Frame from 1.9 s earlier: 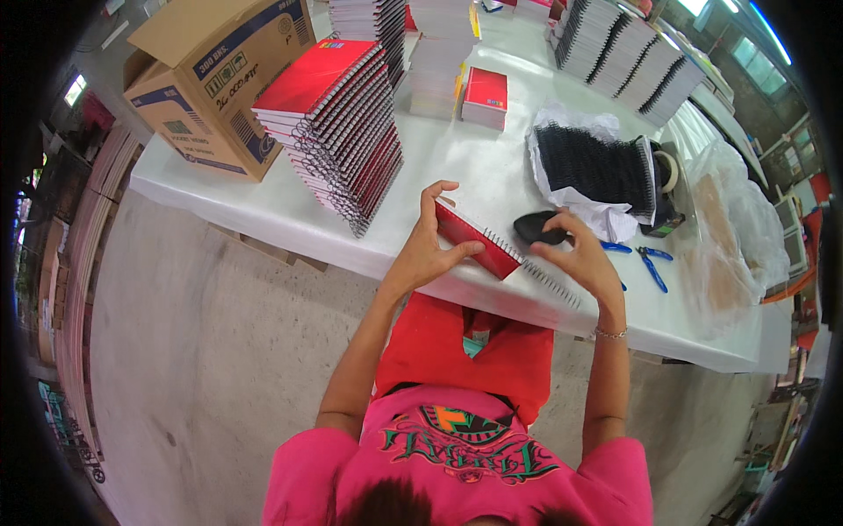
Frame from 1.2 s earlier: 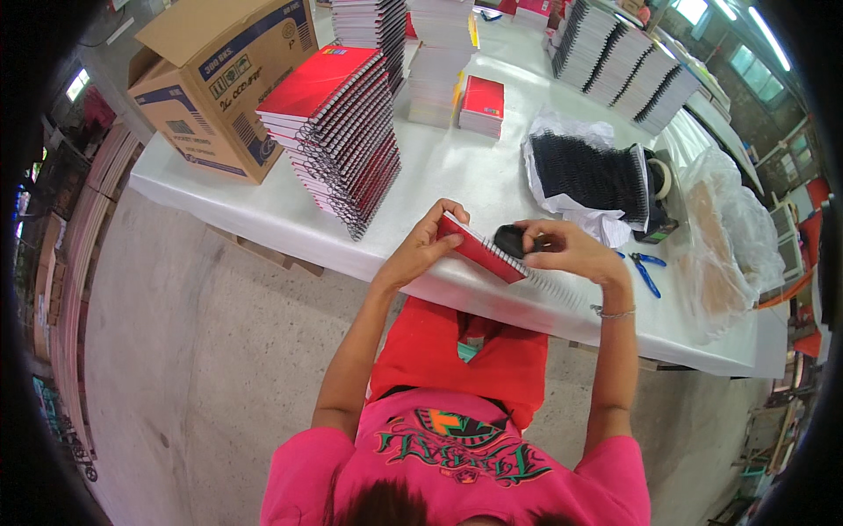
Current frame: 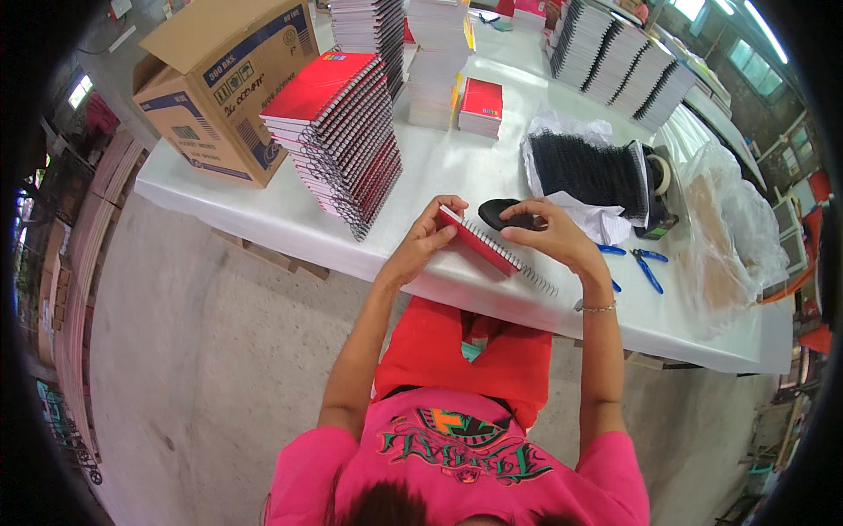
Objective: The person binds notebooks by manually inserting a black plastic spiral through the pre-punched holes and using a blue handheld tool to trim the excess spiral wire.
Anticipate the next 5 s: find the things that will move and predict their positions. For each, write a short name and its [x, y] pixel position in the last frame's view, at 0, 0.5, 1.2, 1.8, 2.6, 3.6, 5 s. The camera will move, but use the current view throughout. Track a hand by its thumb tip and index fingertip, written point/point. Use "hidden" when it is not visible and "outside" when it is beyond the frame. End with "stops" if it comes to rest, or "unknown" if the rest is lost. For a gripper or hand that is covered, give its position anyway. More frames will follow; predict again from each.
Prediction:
red notebook: [478, 243] [478, 245] [481, 243] [485, 246] [509, 247] [505, 238] [504, 246]
black spiral coil: [507, 256] [501, 254] [497, 252] [495, 246] [518, 236] [510, 223] [504, 230]
black rounded mouse-shaped tool: [506, 214] [496, 219] [481, 219] [479, 216] [481, 173] stops
blue-handled cutting pliers: [607, 255] [607, 255] [607, 255] [607, 255] [595, 257] [513, 260] [501, 291]
left hand: [461, 232]/[461, 208] [462, 234]/[466, 196] [466, 233]/[466, 192] [459, 231]/[460, 189] [479, 243]/[482, 221] [486, 238]/[490, 223] [463, 256]/[470, 238]
right hand: [508, 242]/[507, 225] [501, 244]/[496, 227] [493, 237]/[484, 224] [492, 233]/[485, 225] [585, 268]/[604, 244] [493, 283]/[517, 254] [489, 283]/[481, 284]

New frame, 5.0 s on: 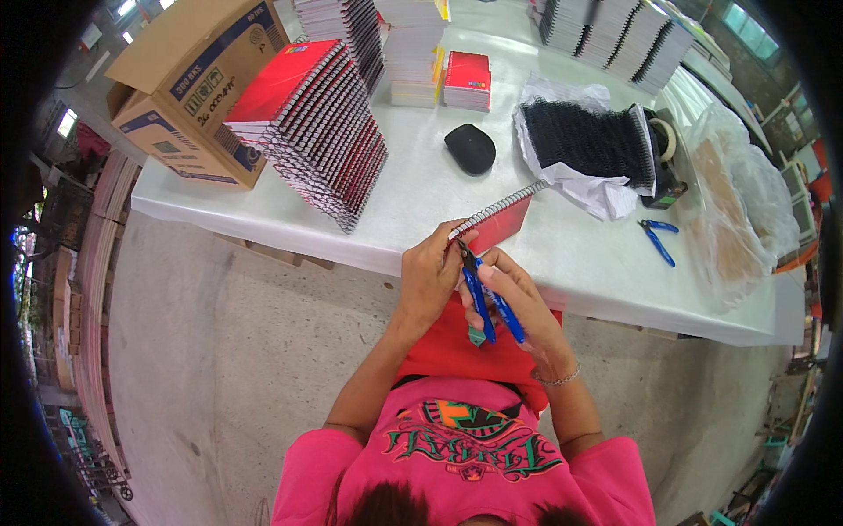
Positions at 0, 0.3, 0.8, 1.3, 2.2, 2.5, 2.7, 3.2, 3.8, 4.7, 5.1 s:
red notebook: [498, 225] [484, 219] [247, 53] [277, 75] stops
red notebook: [468, 71] [468, 71] [468, 71] [468, 71] [483, 80] [460, 174] [477, 198] [468, 223] stops
black spiral coil: [498, 208] [486, 198] [217, 28] [303, 79] stops
black spiral coil: hidden hidden hidden hidden hidden hidden hidden hidden [543, 211] [529, 215] [521, 213]
blue-handled cutting pliers: [482, 288] [499, 269] [593, 221] [607, 222] stops
left hand: [454, 240]/[460, 220] [450, 226]/[447, 207] [209, 48]/[209, 60] [236, 96]/[241, 103] [338, 165]/[319, 134] [451, 187]/[440, 166] [450, 212]/[453, 190] [445, 235]/[453, 214] [505, 226]/[454, 204] [499, 227]/[462, 207] [487, 221]/[458, 204]
right hand: [481, 270]/[474, 270] [502, 260]/[499, 253] [573, 212]/[574, 200] [497, 110]/[498, 107] [507, 108]/[509, 106] [507, 200]/[508, 191] [597, 131]/[604, 122] [601, 129]/[595, 114] [530, 213]/[521, 197] [517, 224]/[512, 206] [517, 219]/[514, 212]

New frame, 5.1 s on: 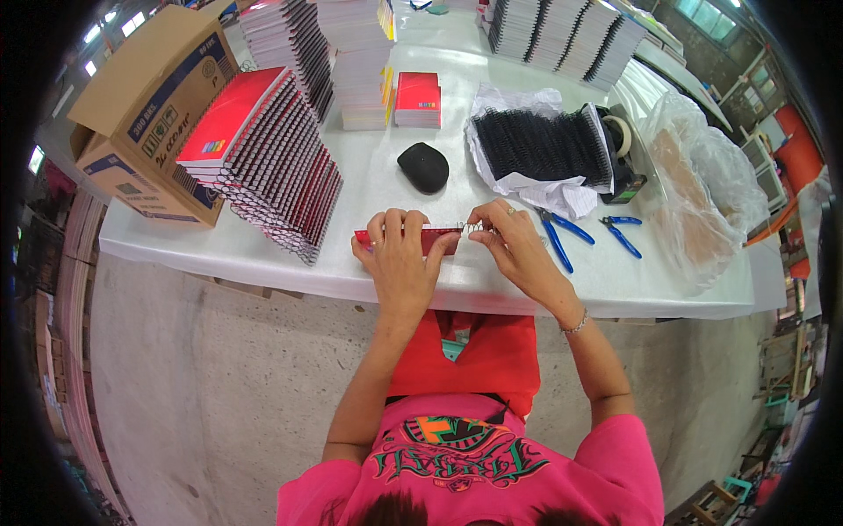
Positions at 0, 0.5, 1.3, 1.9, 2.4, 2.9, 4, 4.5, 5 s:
red notebook: [425, 242] [425, 242] [417, 252] [406, 264] [420, 263] [421, 255] [417, 244] [419, 244] [421, 251]
black spiral coil: [481, 229] [501, 233] [492, 257] [479, 279] [504, 282] [508, 272] [489, 237] [493, 238] [497, 249]
black rounded mouse-shaped tool: [423, 167] [422, 167] [430, 185] [458, 209] [485, 257] [487, 218] [501, 206] stops
left hand: [449, 239]/[419, 226] [426, 240]/[392, 221] [414, 252]/[387, 232] [406, 264]/[378, 239] [430, 271]/[391, 233] [431, 259]/[390, 227] [427, 242]/[387, 227] [428, 242]/[389, 227] [429, 250]/[390, 228]
right hand: [478, 235]/[474, 228] [442, 193]/[440, 183] [439, 207]/[418, 156] [449, 240]/[468, 221] [490, 277]/[492, 262] [488, 240]/[496, 227] [460, 241]/[461, 232] [465, 236]/[465, 226] [462, 249]/[461, 229]

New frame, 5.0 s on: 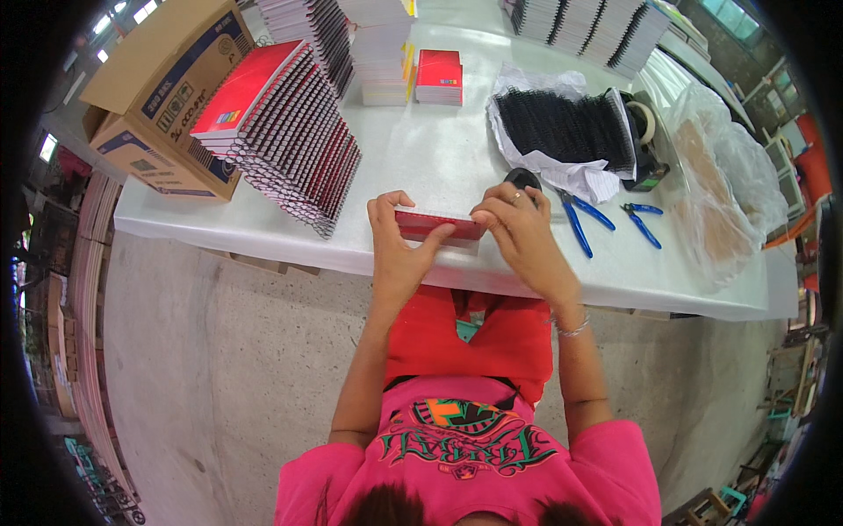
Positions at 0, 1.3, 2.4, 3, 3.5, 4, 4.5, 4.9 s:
red notebook: [439, 226] [446, 228] [450, 226] [459, 227] [458, 229] [463, 227] [466, 229] [459, 208]
black spiral coil: [516, 229] [532, 262] [512, 247] [505, 234] [494, 231] [494, 223] [487, 219] [467, 189]
black rounded mouse-shaped tool: [522, 184] [493, 219] [491, 211] [489, 193] [497, 190] [488, 188] [486, 154] [463, 159]
left hand: [447, 226]/[407, 202] [458, 235]/[409, 173] [445, 223]/[423, 190] [441, 215]/[431, 187] [440, 213]/[432, 180] [446, 213]/[439, 170] [444, 214]/[431, 164] [443, 204]/[434, 180]
right hand: [481, 226]/[480, 207] [507, 232]/[499, 222] [504, 210]/[510, 209] [485, 204]/[508, 200] [496, 161]/[511, 204] [481, 168]/[508, 165] [490, 154]/[479, 149] [494, 153]/[489, 148]

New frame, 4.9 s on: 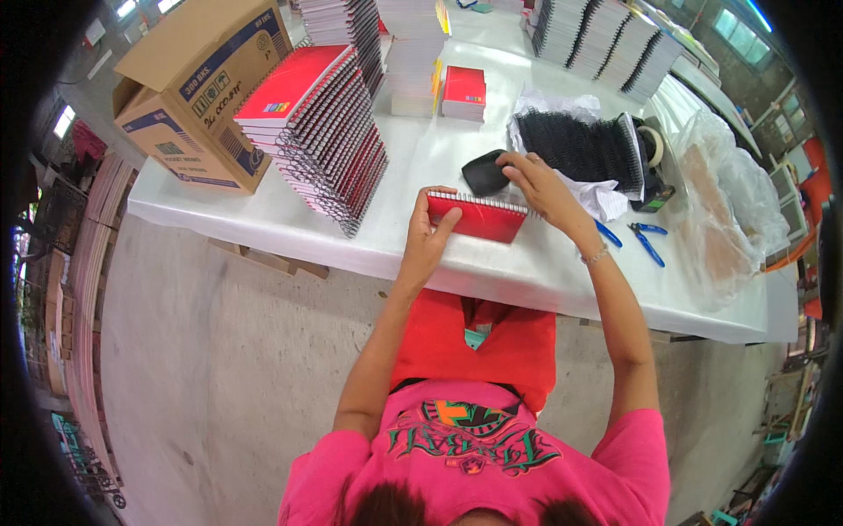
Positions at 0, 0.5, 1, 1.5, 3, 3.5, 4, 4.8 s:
red notebook: [478, 218] [483, 217] [488, 215] [485, 214] [277, 43] [311, 57] [300, 88] [287, 81]
black spiral coil: [487, 201] [490, 199] [491, 200] [486, 199] [216, 26] [306, 63] [325, 83] [320, 84]
blue-handled cutting pliers: [603, 233] [595, 233] [479, 234] [466, 240] [569, 225] [579, 231] stops
left hand: [464, 213]/[456, 191] [451, 204]/[451, 195] [448, 213]/[453, 200] [440, 218]/[452, 202] [206, 39]/[205, 25] [333, 18]/[356, 30] [360, 32]/[371, 52] [427, 49]/[441, 37]
right hand: [513, 169]/[509, 164] [586, 246]/[609, 228] [462, 262]/[484, 223] [454, 266]/[476, 227] [568, 235]/[578, 211] [568, 198]/[574, 180] [500, 161]/[501, 154] [480, 109]/[470, 101]

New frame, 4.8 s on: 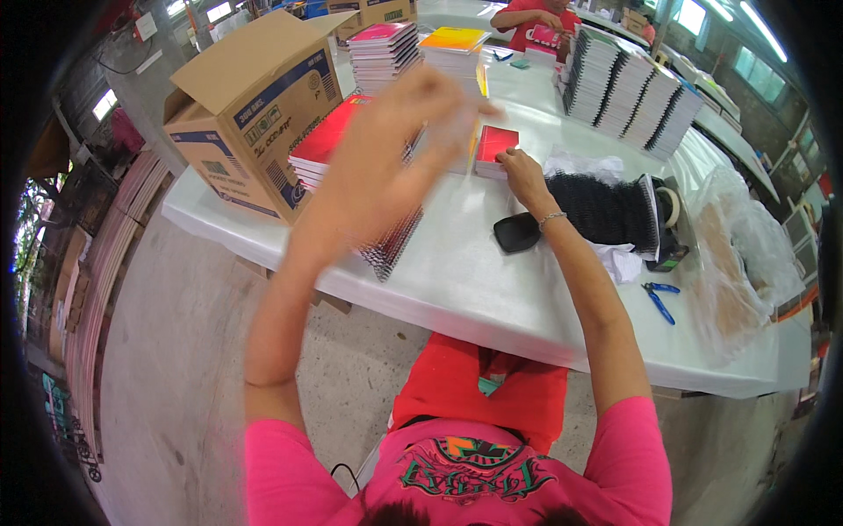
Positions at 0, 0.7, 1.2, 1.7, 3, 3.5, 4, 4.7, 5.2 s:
red notebook: [497, 146] [475, 248] [496, 284] [495, 280] [497, 275] [501, 274] [498, 267] [476, 272] [472, 279]
black spiral coil: hidden hidden hidden hidden [537, 281] [537, 282] [542, 268] [539, 291] [537, 305]
black rounded mouse-shaped tool: [516, 233] [516, 233] [516, 233] [516, 233] [516, 233] [516, 233] [516, 233] [516, 233] [547, 249]
left hand: [467, 130]/[479, 115] [463, 254]/[461, 227] [487, 288]/[484, 267] [520, 297]/[489, 266] [522, 286]/[493, 266] [523, 285]/[495, 263] [493, 267]/[490, 249] [479, 274]/[456, 248] [481, 286]/[456, 248]
right hand: [507, 168]/[499, 159] [552, 229]/[549, 212] [582, 201]/[581, 187] [580, 204]/[582, 180] [543, 281]/[535, 275] [536, 286]/[536, 274] [534, 268]/[539, 266] [518, 264]/[514, 255] [561, 239]/[548, 247]

